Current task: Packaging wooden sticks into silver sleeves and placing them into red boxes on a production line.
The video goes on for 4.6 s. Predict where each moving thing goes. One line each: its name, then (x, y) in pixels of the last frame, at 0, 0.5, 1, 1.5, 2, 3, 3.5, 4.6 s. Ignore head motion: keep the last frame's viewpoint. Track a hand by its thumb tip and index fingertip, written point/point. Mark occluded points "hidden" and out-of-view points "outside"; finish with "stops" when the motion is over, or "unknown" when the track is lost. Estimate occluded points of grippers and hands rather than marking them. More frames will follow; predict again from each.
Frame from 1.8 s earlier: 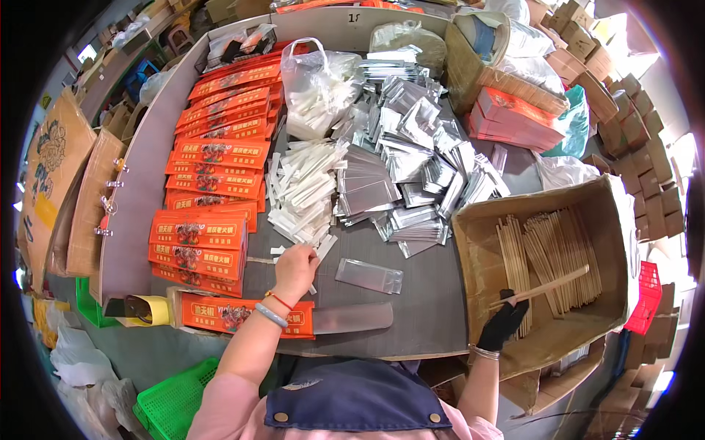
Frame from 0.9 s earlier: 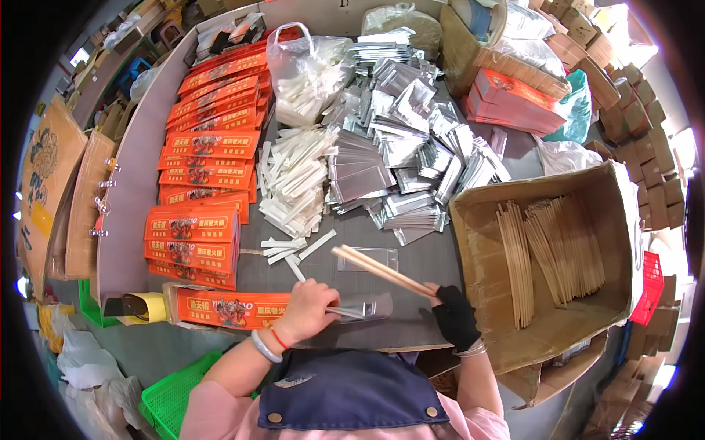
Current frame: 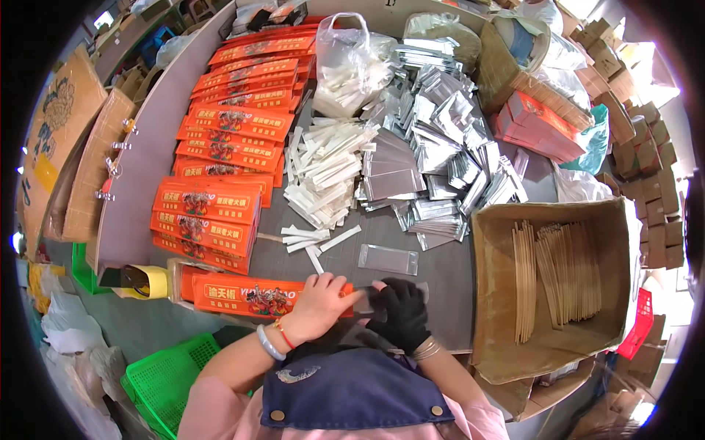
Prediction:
flat metal guide strip: (386, 297) (378, 302) (364, 314) (371, 308) (371, 308) (371, 308) (394, 278) (369, 307)
red printed sleeve: (271, 297) (202, 217) (202, 217) (202, 217) (202, 217) (202, 217) hidden hidden
red printed sleeve: hidden (251, 297) (253, 296) (251, 297) (251, 297) (274, 298) (217, 212) (216, 174)
pair of wooden chopsticks: hidden hidden hidden hidden (521, 273) (372, 299) hidden hidden
silver foil packet: (388, 260) (388, 260) (388, 260) (388, 260) (391, 262) (367, 303) hidden hidden
white toothpick packet: (340, 238) (340, 238) (340, 238) (345, 235) (384, 262) (365, 309) hidden hidden
left hand: (339, 313)/(356, 296) (326, 310)/(300, 267) (328, 309)/(301, 266) (340, 244)/(334, 240) (375, 265)/(378, 251) (344, 322)/(349, 287) (288, 253)/(288, 240) (306, 259)/(304, 240)
right hand: (364, 318)/(377, 285) (395, 326)/(411, 296) (387, 335)/(395, 304) (511, 301)/(523, 298) (508, 310)/(515, 304) (391, 308)/(395, 294) (407, 310)/(428, 282) (418, 246)/(433, 218)

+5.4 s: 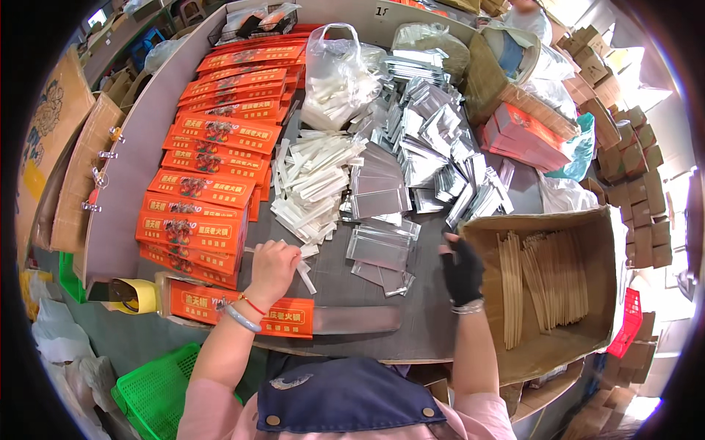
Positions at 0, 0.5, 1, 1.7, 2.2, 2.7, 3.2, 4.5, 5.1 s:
flat metal guide strip: (356, 320) (356, 320) (356, 320) (356, 320) (356, 320) (369, 313) (370, 317) (367, 323) (367, 323)
red printed sleeve: (240, 309) (240, 309) (240, 309) (240, 309) (247, 313) (258, 313) (187, 227) stops
pair of wooden chopsticks: hidden hidden (493, 281) (495, 267) (357, 324) hidden hidden hidden hidden
silver foil packet: hidden (373, 259) (361, 273) (363, 266) (351, 316) hidden hidden hidden hidden
silver foil packet: hidden hidden hidden hidden hidden hidden hidden (366, 268) (352, 320)
white toothpick packet: hidden hidden hidden hidden hidden hidden hidden (360, 271) (345, 320)
left hand: (298, 259)/(296, 258) (362, 268)/(364, 260) (344, 284)/(351, 267) (348, 292)/(350, 280) (320, 340)/(322, 305) (331, 331)/(340, 315) (314, 320)/(288, 281) (352, 276)/(356, 260) (338, 324)/(337, 316)
right hand: (445, 252)/(451, 241) (485, 299)/(505, 297) (476, 312)/(486, 309) (483, 300)/(481, 295) (388, 328)/(385, 317) (350, 332)/(360, 303) (383, 336)/(399, 308) (477, 323)/(484, 320) (477, 323)/(483, 320)

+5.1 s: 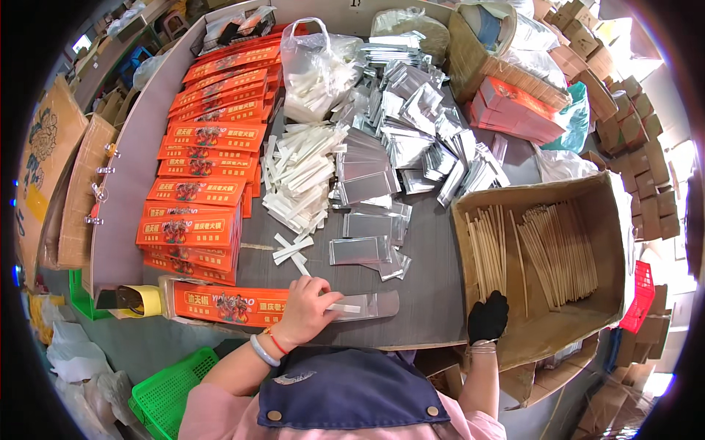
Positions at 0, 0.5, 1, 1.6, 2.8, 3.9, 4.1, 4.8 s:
flat metal guide strip: (363, 306) (363, 306) (363, 306) (363, 306) (363, 306) (363, 306) (363, 306) (352, 292)
red printed sleeve: (245, 306) (246, 305) (243, 304) (259, 301) (188, 263) (188, 263) (188, 263) hidden
red printed sleeve: hidden hidden hidden hidden (242, 307) (244, 305) (246, 306) (222, 271)
pair of wooden chopsticks: (486, 262) (486, 265) (380, 309) hidden hidden hidden hidden hidden
pair of wooden chopsticks: hidden hidden hidden hidden hidden (381, 293) (371, 309) hidden
white toothpick packet: hidden hidden hidden hidden (302, 246) (346, 307) hidden hidden
left hand: (338, 313)/(335, 305) (335, 311)/(333, 307) (313, 327)/(311, 293) (330, 311)/(337, 287) (294, 256)/(290, 248) (335, 320)/(332, 295) (324, 330)/(322, 297) (298, 290)/(303, 284)
right hand: (483, 304)/(489, 300) (481, 305)/(488, 302) (423, 316)/(414, 303) (345, 314)/(353, 287) (438, 293)/(453, 279) (427, 308)/(423, 294) (390, 314)/(386, 301) (378, 314)/(391, 285)

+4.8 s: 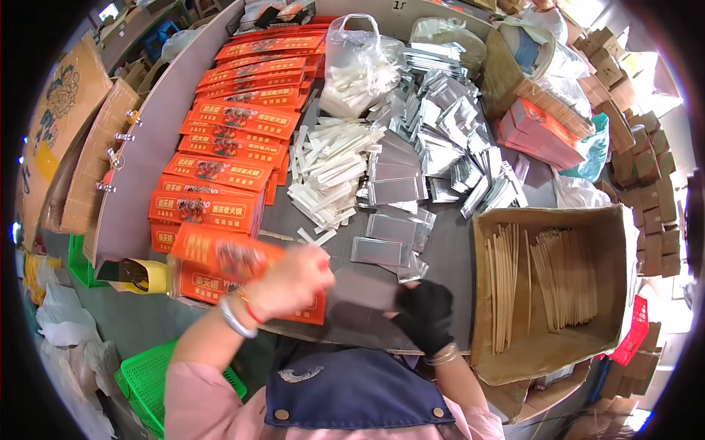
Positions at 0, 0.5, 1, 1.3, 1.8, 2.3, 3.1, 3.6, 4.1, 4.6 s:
flat metal guide strip: (369, 291) (374, 311) (355, 313) (369, 306) (369, 306) (369, 306) (372, 303) (378, 305) (366, 309) (366, 309)
red printed sleeve: (240, 257) (209, 177) stops
red printed sleeve: (251, 293) (252, 292) (254, 291) (251, 293) (251, 293) (252, 293) (261, 296) (207, 220) stops
pair of wooden chopsticks: hidden hidden hidden hidden (495, 273) (401, 291) hidden hidden hidden hidden
silver foil packet: hidden hidden hidden hidden (380, 253) (363, 305) hidden hidden hidden hidden
white toothpick packet: hidden hidden hidden (322, 240) (375, 252) (359, 305) hidden hidden hidden hidden
white toothpick packet: hidden hidden hidden hidden hidden hidden hidden (326, 272) (330, 279) (375, 251)
left hand: (313, 284)/(319, 279) (325, 308)/(299, 266) (328, 309)/(303, 264) (314, 261)/(308, 245) (362, 259)/(366, 243) (342, 315)/(341, 294) (332, 312)/(344, 298) (327, 306)/(300, 265) (326, 279)/(326, 266) (367, 257)/(371, 239)
right hand: (389, 316)/(406, 288) (390, 331)/(406, 300) (359, 330)/(371, 298) (420, 303)/(438, 284) (491, 314)/(495, 314) (445, 314)/(442, 303) (374, 316)/(386, 285) (391, 326)/(407, 295) (431, 302)/(446, 287) (498, 311)/(504, 310)

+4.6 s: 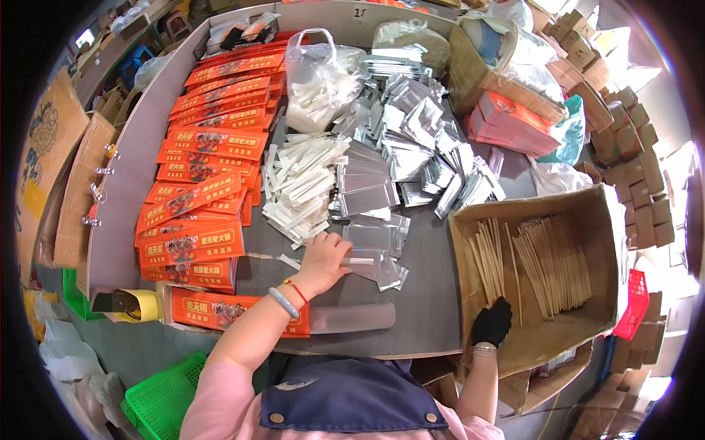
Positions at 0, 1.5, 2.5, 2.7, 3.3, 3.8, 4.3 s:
flat metal guide strip: (352, 318) (357, 308) (352, 317) (352, 317) (352, 317) (352, 317) (375, 304)
red printed sleeve: (239, 312) (233, 296) (191, 248) stops
red printed sleeve: hidden hidden (240, 312) (240, 312) (240, 312) (245, 316) (256, 311)
pair of wooden chopsticks: hidden hidden hidden (491, 265) (495, 266) (372, 319) hidden
silver foil packet: hidden hidden hidden hidden (373, 245) (344, 316) hidden
white toothpick packet: (292, 263) (292, 263) (303, 270) (307, 265) (360, 246) (332, 314) hidden
left hand: (348, 268)/(350, 250) (316, 312)/(320, 304) (301, 276)/(299, 261) (301, 266)/(299, 262) (357, 258)/(353, 246) (316, 339)/(314, 305) (326, 321)/(338, 301)
right hand: (487, 307)/(494, 305) (371, 330)/(382, 298) (426, 300)/(443, 284) (489, 301)/(497, 297) (489, 305)/(492, 300) (388, 325)/(383, 311) (339, 325)/(346, 299)

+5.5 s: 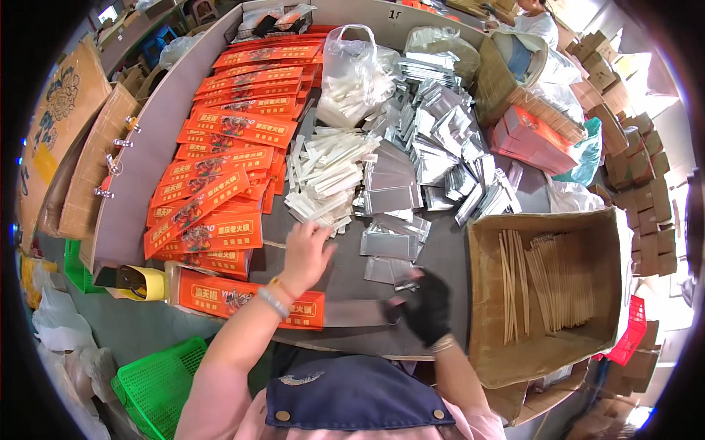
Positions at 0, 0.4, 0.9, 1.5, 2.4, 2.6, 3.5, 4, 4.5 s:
flat metal guide strip: (359, 312) (359, 312) (359, 312) (359, 312) (379, 299) (373, 314) (364, 313) stops
red printed sleeve: (250, 299) (250, 299) (250, 299) (260, 303) (216, 165) stops
pair of wooden chopsticks: hidden (502, 272) (483, 265) (377, 318) hidden hidden hidden hidden hidden
pair of wooden chopsticks: hidden hidden hidden hidden hidden hidden (503, 273) (507, 275) (392, 295)
silver foil packet: hidden (387, 245) (389, 246) (355, 312) hidden hidden hidden hidden hidden
silver foil packet: hidden hidden hidden hidden hidden hidden (388, 242) (391, 242) (363, 314)
left hand: (330, 259)/(324, 237) (358, 247)/(359, 245) (376, 257)/(380, 240) (331, 332)/(334, 298) (305, 296)/(291, 262) (322, 314)/(297, 274) (320, 245)/(318, 244) (375, 244)/(374, 240) (344, 322)/(344, 301)
right hand: (385, 309)/(399, 281) (498, 309)/(506, 306) (496, 302)/(501, 296) (384, 323)/(382, 311) (394, 322)/(413, 295) (388, 332)/(406, 301) (499, 310)/(507, 311) (500, 314)/(505, 315) (438, 318)/(436, 306)

